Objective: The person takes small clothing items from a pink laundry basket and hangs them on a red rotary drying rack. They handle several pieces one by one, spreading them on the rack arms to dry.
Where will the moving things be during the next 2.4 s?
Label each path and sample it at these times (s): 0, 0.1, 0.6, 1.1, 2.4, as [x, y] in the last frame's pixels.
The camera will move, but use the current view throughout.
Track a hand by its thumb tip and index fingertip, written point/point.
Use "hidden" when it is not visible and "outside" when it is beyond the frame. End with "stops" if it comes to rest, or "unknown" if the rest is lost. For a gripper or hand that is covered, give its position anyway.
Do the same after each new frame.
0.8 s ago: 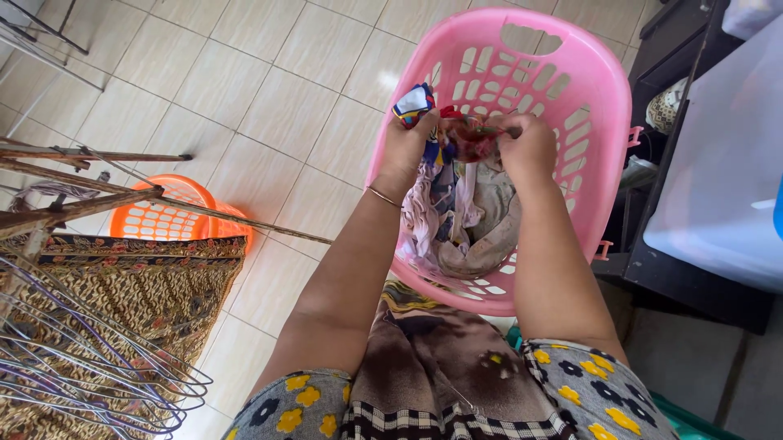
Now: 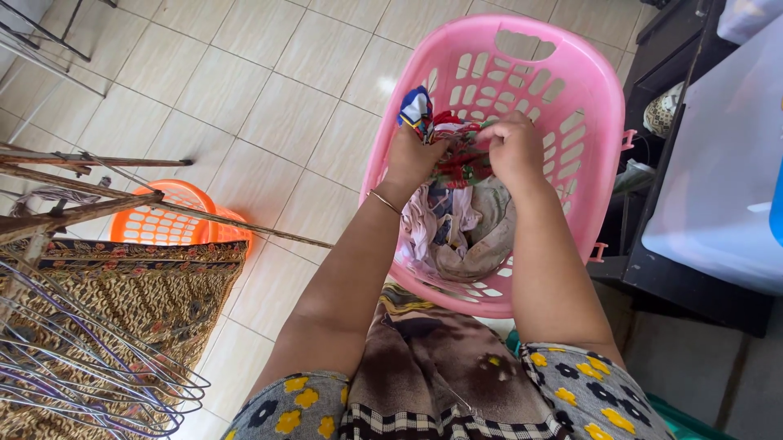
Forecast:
left hand: [447, 147]/[429, 129] [447, 148]/[430, 130] [461, 151]/[440, 129] [435, 136]/[417, 134] [405, 113]/[408, 113]
right hand: [495, 137]/[478, 141] [495, 134]/[483, 123] [470, 131]/[470, 119] [506, 116]/[510, 106] [493, 105]/[497, 110]

